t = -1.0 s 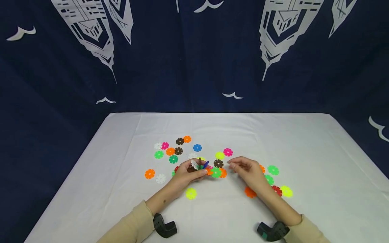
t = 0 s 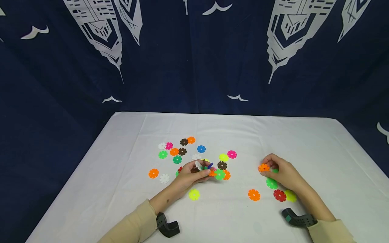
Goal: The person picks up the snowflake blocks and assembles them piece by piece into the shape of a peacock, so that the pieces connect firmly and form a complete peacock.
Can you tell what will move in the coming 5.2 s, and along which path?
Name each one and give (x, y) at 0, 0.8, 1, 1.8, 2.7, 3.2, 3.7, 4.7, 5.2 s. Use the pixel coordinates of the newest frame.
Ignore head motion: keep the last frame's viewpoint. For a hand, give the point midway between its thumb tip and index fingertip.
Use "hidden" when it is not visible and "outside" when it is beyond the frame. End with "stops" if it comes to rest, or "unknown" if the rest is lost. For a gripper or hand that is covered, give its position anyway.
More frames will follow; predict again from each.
orange snowflake block: (264, 168) (224, 166) (222, 168) (218, 170) (219, 171) (219, 172) (217, 171) (217, 173) (216, 175)
pink snowflake block: (232, 155) (232, 155) (232, 155) (232, 155) (232, 155) (232, 155) (232, 156) (221, 163) (217, 161)
right hand: (265, 169) (229, 165) (228, 167) (224, 169) (227, 170) (238, 152) (237, 155) (225, 159) (223, 158)

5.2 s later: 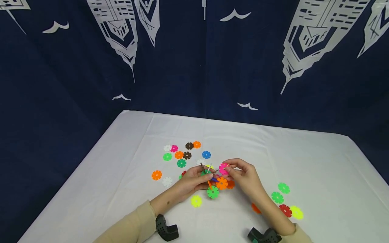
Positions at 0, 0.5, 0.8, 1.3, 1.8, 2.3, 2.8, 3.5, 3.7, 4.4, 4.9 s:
orange snowflake block: (222, 183) (222, 183) (222, 183) (223, 180) (222, 182) (222, 182) (220, 185) (216, 182) (214, 184) (212, 187) (210, 188)
pink snowflake block: (224, 169) (223, 168) (223, 169) (224, 170) (222, 173) (222, 173) (221, 174) (220, 171) (221, 176) (221, 179) (221, 182)
right hand: (229, 166) (229, 166) (230, 168) (230, 170) (230, 171) (228, 173) (227, 174) (228, 169) (237, 162) (234, 165) (233, 164)

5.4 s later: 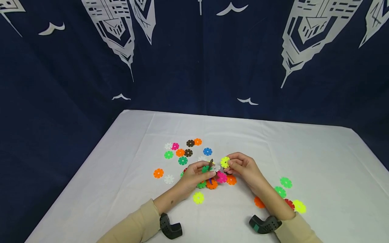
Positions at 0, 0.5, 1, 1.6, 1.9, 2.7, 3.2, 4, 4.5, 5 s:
pink snowflake block: (222, 178) (222, 177) (222, 176) (222, 176) (221, 176) (220, 177) (217, 175) (216, 183) (217, 186) (217, 187)
yellow snowflake block: (225, 162) (224, 163) (224, 164) (223, 166) (221, 167) (222, 166) (217, 163) (222, 173) (223, 176) (223, 176)
brown snowflake block: (228, 171) (228, 171) (228, 171) (228, 171) (228, 171) (228, 171) (228, 171) (227, 162) (227, 159) (222, 163)
left hand: (219, 170) (219, 169) (219, 171) (219, 172) (218, 172) (217, 164) (213, 159) (217, 167) (219, 170) (219, 170)

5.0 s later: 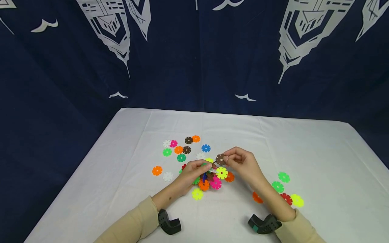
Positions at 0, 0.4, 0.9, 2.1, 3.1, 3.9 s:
multicolored snowflake block assembly: (208, 177) (208, 176) (207, 177) (207, 179) (217, 187) (204, 175)
orange snowflake block: (204, 185) (204, 185) (203, 185) (201, 189) (221, 198) (214, 178)
pink snowflake block: (216, 183) (216, 183) (214, 183) (213, 187) (228, 188) (211, 166)
yellow snowflake block: (222, 173) (222, 172) (220, 173) (221, 177) (225, 176) (200, 161)
brown snowflake block: (221, 159) (220, 160) (220, 160) (218, 164) (215, 168) (189, 167)
left hand: (218, 166) (217, 165) (216, 166) (218, 170) (223, 174) (199, 167)
right hand: (228, 157) (226, 157) (226, 157) (223, 160) (220, 162) (231, 177)

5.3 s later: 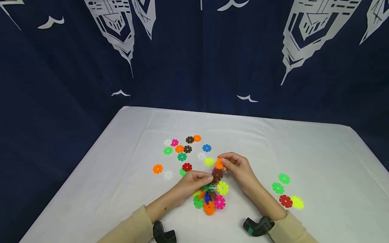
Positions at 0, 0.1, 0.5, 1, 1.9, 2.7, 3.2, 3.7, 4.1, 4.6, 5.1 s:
multicolored snowflake block assembly: (210, 194) (210, 193) (208, 190) (207, 191) (208, 191) (207, 182) (208, 188) (208, 193) stops
orange snowflake block: (209, 209) (208, 208) (206, 204) (206, 205) (207, 208) (213, 193) (212, 203) (211, 208) (211, 209) (211, 211) (207, 211)
pink snowflake block: (219, 202) (218, 202) (215, 197) (214, 198) (214, 200) (219, 182) (220, 193) (220, 198) (221, 200) (219, 200) (215, 201)
yellow snowflake block: (222, 188) (222, 188) (217, 182) (216, 184) (216, 186) (214, 170) (218, 179) (218, 183) (219, 185) (218, 185) (214, 186)
brown snowflake block: (217, 175) (217, 175) (214, 172) (213, 173) (213, 174) (203, 164) (208, 170) (207, 174) (209, 176) (208, 177) (206, 178)
orange snowflake block: (219, 163) (218, 165) (215, 162) (214, 162) (214, 164) (197, 157) (203, 162) (203, 165) stops
pink snowflake block: (215, 170) (215, 170) hidden hidden hidden (222, 168) (216, 159) (212, 162) (210, 164) stops
left hand: (218, 178) (218, 179) (215, 175) (215, 175) (215, 177) (209, 168) (213, 175) (213, 176) (213, 177) (212, 176) (211, 175)
right hand: (224, 160) (222, 161) (219, 161) (217, 165) (217, 166) (223, 170) (221, 158) (217, 159) (216, 161) (215, 164) (213, 168)

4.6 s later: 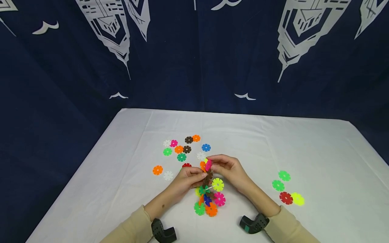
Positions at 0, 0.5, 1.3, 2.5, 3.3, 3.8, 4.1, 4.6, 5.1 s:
multicolored snowflake block assembly: (207, 193) (205, 193) (205, 196) (209, 184) (202, 181) (199, 181) (201, 186) (201, 189) (200, 189)
orange snowflake block: (211, 210) (208, 211) (206, 213) (216, 196) (211, 192) (208, 191) (210, 198) (209, 200) (206, 201)
pink snowflake block: (219, 199) (215, 200) (214, 203) (221, 183) (213, 177) (210, 178) (214, 185) (213, 187) (210, 187)
yellow snowflake block: (218, 184) (215, 185) (214, 188) (214, 171) (206, 167) (202, 167) (207, 172) (207, 174) (207, 175)
brown snowflake block: (208, 176) (206, 178) (208, 178) (205, 167) (194, 165) (190, 166) (196, 169) stops
orange snowflake block: (203, 166) (202, 166) (204, 167) (197, 160) (187, 161) (184, 162) (189, 163) stops
pink snowflake block: (208, 165) (207, 165) (210, 167) (203, 158) (192, 156) (189, 157) (195, 159) stops
yellow snowflake block: (206, 160) (206, 160) (206, 160) (206, 160) (206, 160) (211, 161) (214, 159) (207, 163) (208, 164)
left hand: (212, 176) (211, 174) (211, 176) (209, 169) (208, 174) (204, 171) (209, 172) stops
right hand: (214, 163) (212, 167) (216, 165) (218, 171) (221, 159) (214, 162) (219, 157) (213, 158) (213, 160)

